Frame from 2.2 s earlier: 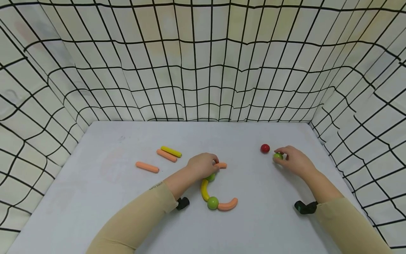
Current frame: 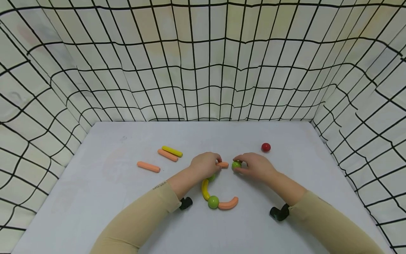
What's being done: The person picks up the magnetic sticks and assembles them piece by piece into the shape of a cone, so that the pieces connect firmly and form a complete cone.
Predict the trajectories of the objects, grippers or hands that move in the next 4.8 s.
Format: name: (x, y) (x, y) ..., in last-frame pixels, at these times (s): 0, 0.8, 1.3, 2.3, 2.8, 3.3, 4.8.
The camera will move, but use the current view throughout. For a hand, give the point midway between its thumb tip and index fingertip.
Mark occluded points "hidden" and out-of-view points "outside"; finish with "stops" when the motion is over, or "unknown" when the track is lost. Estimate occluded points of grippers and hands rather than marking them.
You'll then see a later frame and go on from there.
green magnetic ball: (237, 166) (230, 163) (225, 161) (222, 157) (221, 159) (221, 162) (221, 164)
left hand: (213, 166) (210, 164) (206, 162) (204, 159) (204, 160) (203, 163) (203, 166)
right hand: (226, 166) (220, 164) (222, 164) (224, 186) (224, 187) (225, 183) (225, 182)

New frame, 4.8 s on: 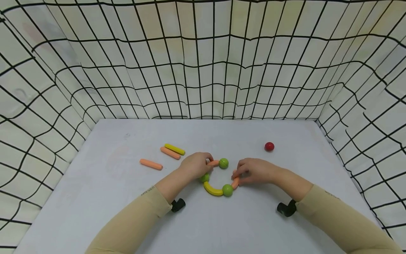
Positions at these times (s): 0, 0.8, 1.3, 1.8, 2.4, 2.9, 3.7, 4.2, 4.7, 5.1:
ring of curved magnetic sticks and green balls: (213, 191) (216, 190) (216, 190) (216, 190) (217, 191) (217, 191) (219, 191) (219, 192) (222, 193) (223, 193)
right hand: (227, 181) (228, 172) (227, 170) (226, 169) (225, 168) stops

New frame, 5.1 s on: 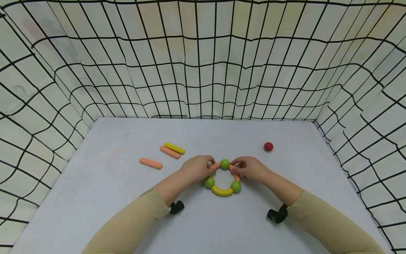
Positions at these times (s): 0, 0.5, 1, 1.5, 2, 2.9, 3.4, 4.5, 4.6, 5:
straight peach magnetic stick: (151, 163) (151, 163) (151, 163) (151, 163) (151, 163) (151, 163) (152, 164) (156, 165) (158, 165) (166, 162)
left hand: (208, 168) (205, 168) (203, 179) (202, 180) (200, 176) (151, 165) (145, 165) (151, 166) (154, 166) (164, 161)
right hand: (222, 167) (224, 171) (228, 184) (227, 180) stops

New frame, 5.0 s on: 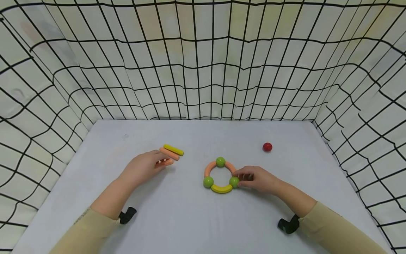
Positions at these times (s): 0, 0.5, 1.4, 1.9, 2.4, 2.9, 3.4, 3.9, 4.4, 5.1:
straight peach magnetic stick: (166, 163) (178, 158) (209, 148) (220, 149) (223, 154) stops
left hand: (163, 163) (176, 158) (203, 147) (213, 148) (217, 153) (218, 154) (217, 154) (205, 154) (198, 168) (201, 176)
right hand: (227, 180) (227, 178) (227, 179) (227, 179) (227, 179) (227, 179) (227, 179) (227, 174) (223, 167) (223, 168)

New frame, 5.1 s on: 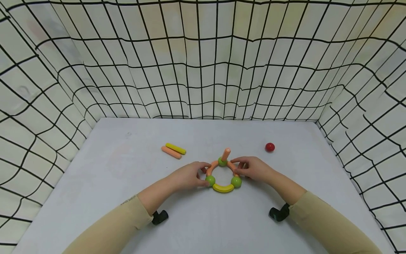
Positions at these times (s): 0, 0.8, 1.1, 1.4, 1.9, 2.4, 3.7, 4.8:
straight peach magnetic stick: (171, 152) (171, 152) (171, 152) (174, 154) (175, 154) (175, 157) (176, 166) (198, 166)
left hand: (203, 175) (183, 161) (171, 157) (167, 155) (165, 155) (165, 156) (170, 166) (194, 165)

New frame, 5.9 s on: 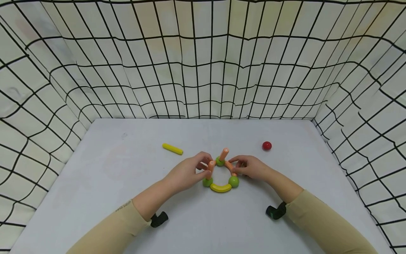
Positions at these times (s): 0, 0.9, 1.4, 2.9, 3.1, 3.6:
green magnetic ball: (219, 162) (219, 162) (220, 162) (227, 163) stops
ring of curved magnetic sticks and green balls: (221, 188) (221, 188) (221, 189) (210, 183) (208, 182) (206, 180)
straight peach magnetic stick: (210, 169) (210, 169) (210, 169) (209, 159) stops
left hand: (205, 168) (196, 175) (196, 180) (195, 167) (195, 166) (194, 163)
right hand: (223, 167) (223, 167) (222, 166) (226, 172) stops

